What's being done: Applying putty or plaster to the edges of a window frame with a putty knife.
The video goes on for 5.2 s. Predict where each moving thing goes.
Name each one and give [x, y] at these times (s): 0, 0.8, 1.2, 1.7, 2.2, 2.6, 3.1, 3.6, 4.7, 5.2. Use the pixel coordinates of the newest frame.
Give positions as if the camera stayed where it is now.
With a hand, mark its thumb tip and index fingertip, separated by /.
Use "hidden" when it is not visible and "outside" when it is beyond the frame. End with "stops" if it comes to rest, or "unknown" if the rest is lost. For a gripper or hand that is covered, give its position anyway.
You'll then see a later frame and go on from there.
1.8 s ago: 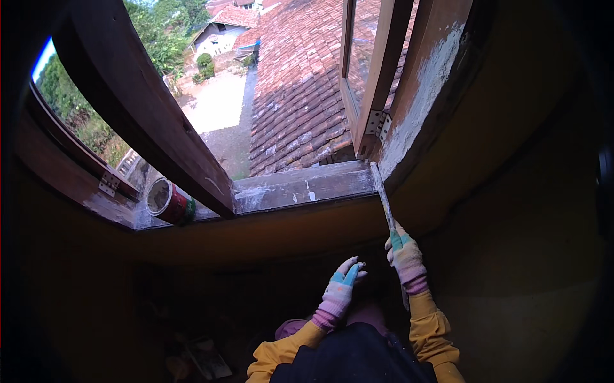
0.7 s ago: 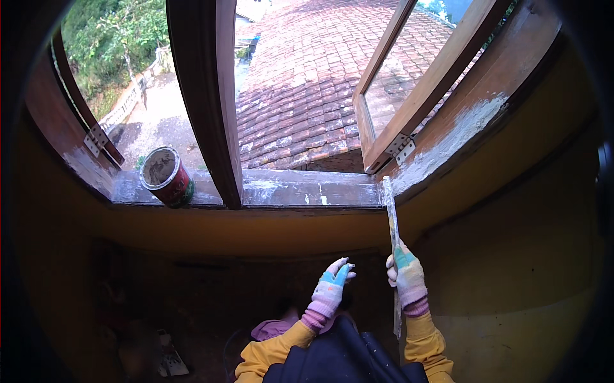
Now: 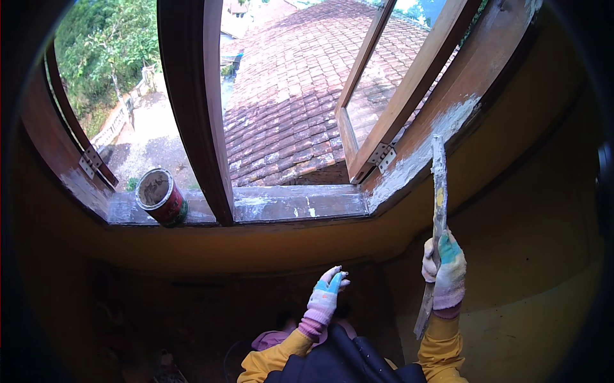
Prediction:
long flat putty spreader stick: [439, 233] [446, 209] [425, 218] [424, 213] [417, 199] [426, 199] [413, 234] [417, 237] [428, 225] [318, 269]
right hand: [443, 235]/[430, 228] [456, 211]/[441, 204] [429, 225]/[424, 211] [424, 226]/[429, 205] [440, 195]/[431, 190] [443, 200]/[432, 196] [422, 239]/[403, 229] [420, 230]/[405, 221] [436, 214]/[422, 212] [330, 283]/[317, 256]

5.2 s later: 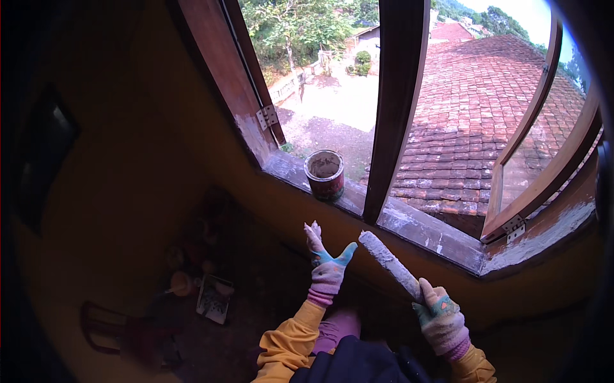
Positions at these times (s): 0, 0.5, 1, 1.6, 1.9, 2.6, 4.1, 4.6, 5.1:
long flat putty spreader stick: [417, 292] [368, 202] [367, 192] [369, 206] [364, 209] [380, 284] [492, 323] [500, 335] [505, 340]
left hand: [355, 246]/[305, 225] [347, 205]/[333, 165] [342, 209]/[305, 168] [348, 208]/[320, 157] [346, 209]/[322, 164] [333, 202]/[304, 169] [490, 305]/[494, 290] [508, 297]/[508, 292] [515, 296]/[516, 293]
right hand: [417, 309]/[424, 282] [372, 216]/[376, 192] [340, 178]/[349, 173] [354, 202]/[361, 200] [358, 215]/[368, 199] [368, 297]/[383, 278] [503, 327]/[487, 320] [517, 323]/[498, 322] [525, 322]/[503, 323]

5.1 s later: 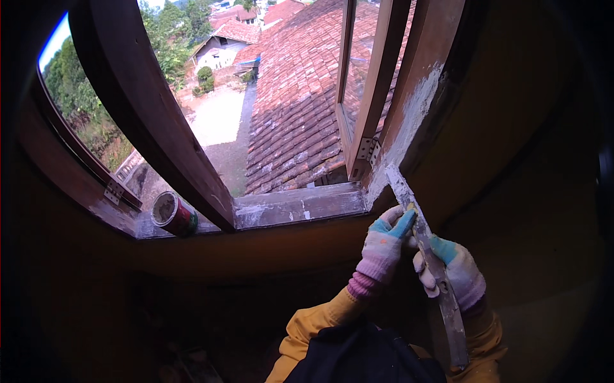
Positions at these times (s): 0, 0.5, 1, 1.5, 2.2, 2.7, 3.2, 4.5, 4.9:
long flat putty spreader stick: [433, 259] [432, 247] [422, 254] [432, 256] [436, 237] [399, 247] [407, 249] [390, 238] [384, 235]
left hand: [412, 214]/[414, 208] [419, 215]/[420, 204] [411, 218]/[415, 210] [421, 214]/[428, 211] [428, 215]/[435, 202] [389, 227]/[388, 214] [393, 208]/[399, 203] [384, 218]/[380, 204] [378, 211]/[391, 213]
right hand: [440, 233]/[414, 247] [438, 245]/[419, 245] [426, 248]/[409, 255] [433, 250]/[419, 252] [436, 255]/[431, 241] [399, 253]/[393, 237] [407, 236]/[393, 227] [387, 248]/[382, 233] [380, 240]/[382, 223]

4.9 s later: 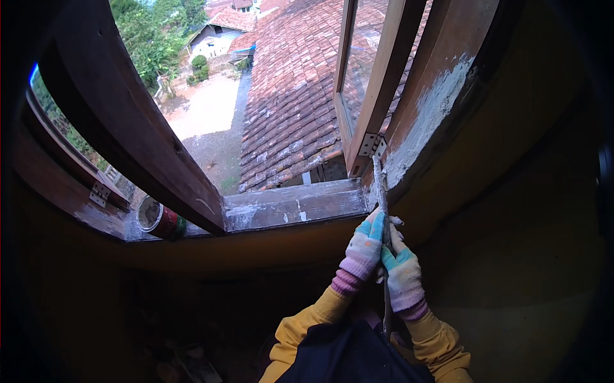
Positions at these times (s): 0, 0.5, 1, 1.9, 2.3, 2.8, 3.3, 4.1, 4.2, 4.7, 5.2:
long flat putty spreader stick: [387, 241] [397, 244] [423, 248] [397, 253] [398, 245] [400, 256] [423, 251] [419, 251] [425, 247] [412, 258] [411, 259]
left hand: [382, 215]/[395, 216] [394, 221]/[405, 221] [412, 234]/[416, 209] [393, 229]/[391, 213] [398, 221]/[396, 205] [396, 228]/[392, 213] [421, 228]/[417, 205] [418, 234]/[412, 210] [422, 234]/[422, 207] [410, 232]/[403, 216] [413, 254]/[414, 227]
right hand: [383, 247]/[386, 227] [395, 254]/[397, 232] [426, 249]/[413, 233] [399, 250]/[389, 237] [397, 248]/[394, 229] [399, 250]/[392, 235] [424, 248]/[415, 229] [420, 250]/[410, 235] [427, 248]/[417, 232] [415, 254]/[403, 241] [414, 262]/[405, 245]

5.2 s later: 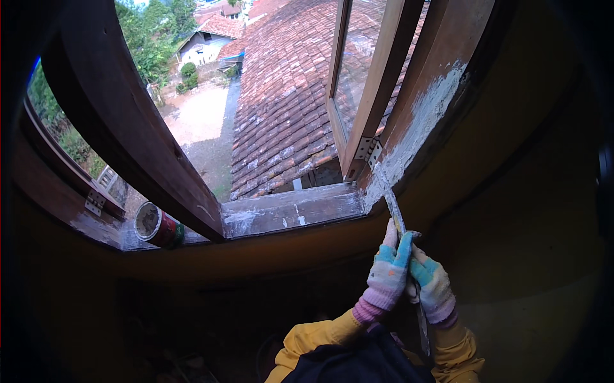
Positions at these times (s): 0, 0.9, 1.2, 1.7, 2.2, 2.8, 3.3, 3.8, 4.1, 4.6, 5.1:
long flat putty spreader stick: [410, 257] [456, 219] [443, 229] [423, 238] [400, 258] [400, 258] [405, 253] [405, 260] [404, 256] [437, 210] [434, 179]
left hand: [411, 251]/[410, 226] [454, 228]/[457, 192] [429, 247]/[430, 219] [421, 227]/[418, 215] [400, 234]/[399, 232] [404, 243]/[401, 243] [412, 242]/[405, 236] [408, 241]/[401, 242] [406, 244]/[400, 243] [403, 241]/[395, 232] [403, 239]/[396, 231]
right hand: [413, 259]/[403, 243] [464, 249]/[447, 229] [458, 243]/[434, 231] [430, 239]/[417, 230] [404, 254]/[391, 258] [406, 264]/[399, 254] [414, 261]/[406, 251] [413, 260]/[396, 260] [410, 263]/[396, 256] [439, 216]/[445, 211] [449, 165]/[452, 158]

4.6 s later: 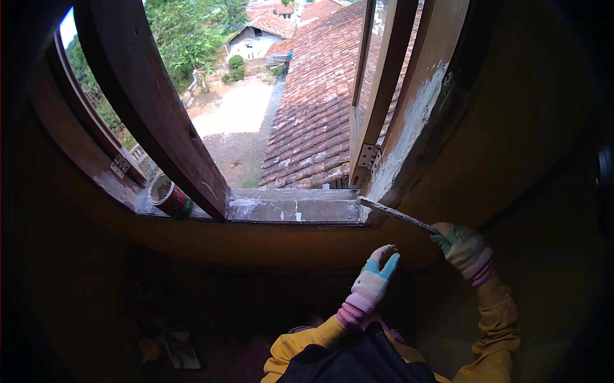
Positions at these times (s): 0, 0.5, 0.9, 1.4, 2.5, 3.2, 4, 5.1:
long flat putty spreader stick: [436, 232] [437, 198] [425, 185] [434, 204] [403, 255] [422, 250] [393, 270] [412, 263]
left hand: [395, 258]/[391, 247] [398, 256]/[394, 247] [399, 254]/[393, 245] [404, 252]/[398, 243] [398, 236]/[386, 213] [414, 240]/[411, 212] [398, 239]/[392, 223] [419, 244]/[409, 211]
right hand: [437, 239]/[445, 235] [458, 187]/[461, 179] [441, 189]/[442, 179] [451, 206]/[449, 203] [409, 262]/[397, 252] [429, 259]/[418, 240] [392, 261]/[383, 254] [415, 266]/[412, 250]

